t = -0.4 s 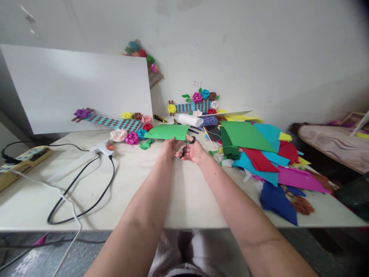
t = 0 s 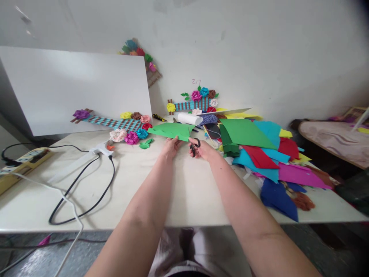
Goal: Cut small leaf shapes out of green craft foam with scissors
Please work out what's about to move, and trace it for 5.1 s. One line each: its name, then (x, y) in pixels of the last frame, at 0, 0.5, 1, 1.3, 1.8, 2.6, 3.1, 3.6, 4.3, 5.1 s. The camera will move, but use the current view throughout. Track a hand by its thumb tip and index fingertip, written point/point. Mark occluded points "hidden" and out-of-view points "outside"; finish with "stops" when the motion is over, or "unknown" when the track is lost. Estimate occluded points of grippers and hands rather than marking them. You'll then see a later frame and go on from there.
right hand: (190, 138)/(190, 146) (190, 141)/(193, 149) (188, 141)/(190, 149) (188, 141)/(190, 149) (189, 140)/(191, 149) (190, 140)/(191, 148) (189, 141)/(191, 148) (188, 142)/(191, 148) (188, 144)/(193, 149) (188, 147)/(192, 151)

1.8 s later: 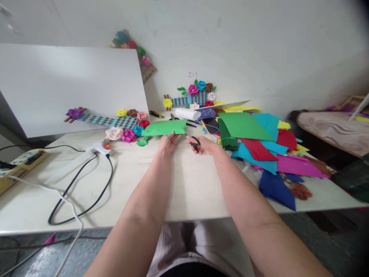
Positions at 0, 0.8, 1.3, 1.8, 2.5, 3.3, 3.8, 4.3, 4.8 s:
right hand: (187, 136)/(189, 144) (187, 135)/(189, 143) (186, 136)/(189, 144) (186, 137)/(189, 144) (185, 139)/(191, 144) (186, 143)/(190, 146) (187, 143)/(190, 147) (189, 144)/(190, 148) (189, 146)/(190, 149)

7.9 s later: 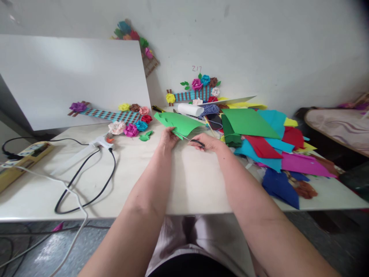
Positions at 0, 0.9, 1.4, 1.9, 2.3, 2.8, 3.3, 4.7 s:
left hand: (175, 129)/(175, 123) (175, 126)/(174, 122) (175, 127)/(176, 123) (176, 127)/(176, 123) (176, 127)/(177, 123) (175, 126)/(176, 122) (174, 125)/(174, 122) (174, 121)/(179, 129)
right hand: (188, 145)/(195, 147) (188, 147)/(194, 149) (187, 147)/(194, 149) (188, 147)/(193, 149) (188, 147)/(194, 149) (188, 148)/(193, 149) (188, 146)/(194, 148) (181, 145)/(184, 146)

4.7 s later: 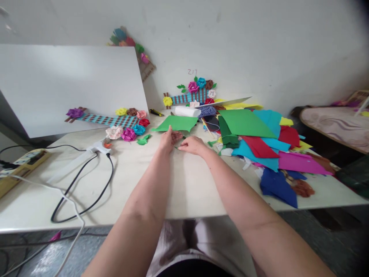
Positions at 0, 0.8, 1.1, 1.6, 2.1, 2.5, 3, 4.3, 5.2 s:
small green foam leaf: (178, 148) (178, 148) (178, 148) (178, 148) (180, 146) (184, 139) (184, 136) stops
left hand: (171, 124)/(177, 132) (174, 124)/(180, 132) (174, 124)/(177, 129) (176, 127)/(176, 131) (175, 126)/(175, 130) (181, 126)/(181, 134) (186, 132)/(182, 138) (185, 132)/(180, 136) (183, 132)/(180, 134)
right hand: (179, 148)/(182, 149) (181, 147)/(181, 149) (183, 142)/(183, 145) (184, 141)/(183, 142) (183, 145)/(181, 148) (186, 138)/(185, 139) (187, 137)/(185, 137) (182, 135)/(188, 139) (185, 130)/(187, 137)

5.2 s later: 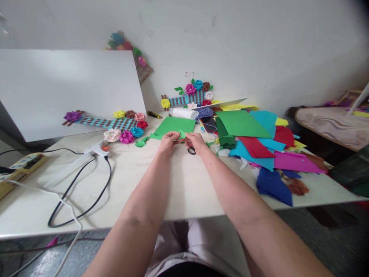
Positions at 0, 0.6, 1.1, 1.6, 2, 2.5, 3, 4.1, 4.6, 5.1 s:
small green foam leaf: (182, 135) (182, 137) (181, 137) (183, 136) (182, 132) (147, 136) (138, 144) (143, 141) stops
left hand: (181, 134)/(178, 136) (183, 134)/(180, 138) (181, 133)/(178, 136) (182, 133)/(179, 137) (179, 133)/(177, 137) (166, 133)/(172, 131) (169, 135)/(173, 131) (158, 134)/(162, 135) (170, 130)/(170, 133) (172, 134)/(171, 133)
right hand: (183, 132)/(184, 138) (182, 136)/(184, 139) (180, 136)/(184, 139) (182, 134)/(185, 137) (183, 131)/(185, 135) (151, 137)/(152, 141) (143, 141)/(143, 144) (186, 142)/(184, 142) (188, 137)/(187, 138) (188, 137)/(186, 137)

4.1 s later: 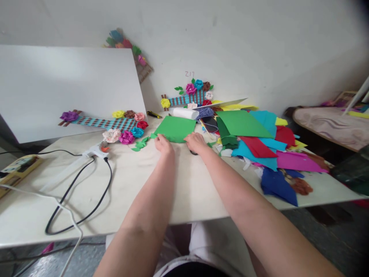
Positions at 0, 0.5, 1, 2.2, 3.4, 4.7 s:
green craft foam sheet: (175, 129) (177, 127) (176, 127) (166, 127) (165, 127) (169, 127)
black-handled scissors: (193, 151) (193, 151) (193, 151) (191, 143) (197, 140) (188, 139)
left hand: (160, 134)/(163, 135) (171, 131)/(171, 134) (174, 134)/(172, 134) (171, 133)/(168, 132) (169, 131)/(168, 130) (171, 132)/(171, 131)
right hand: (188, 142)/(186, 143) (190, 137)/(188, 138) (190, 138)/(188, 137) (196, 146)/(196, 141) (192, 141)/(194, 145) (182, 135)/(185, 142)

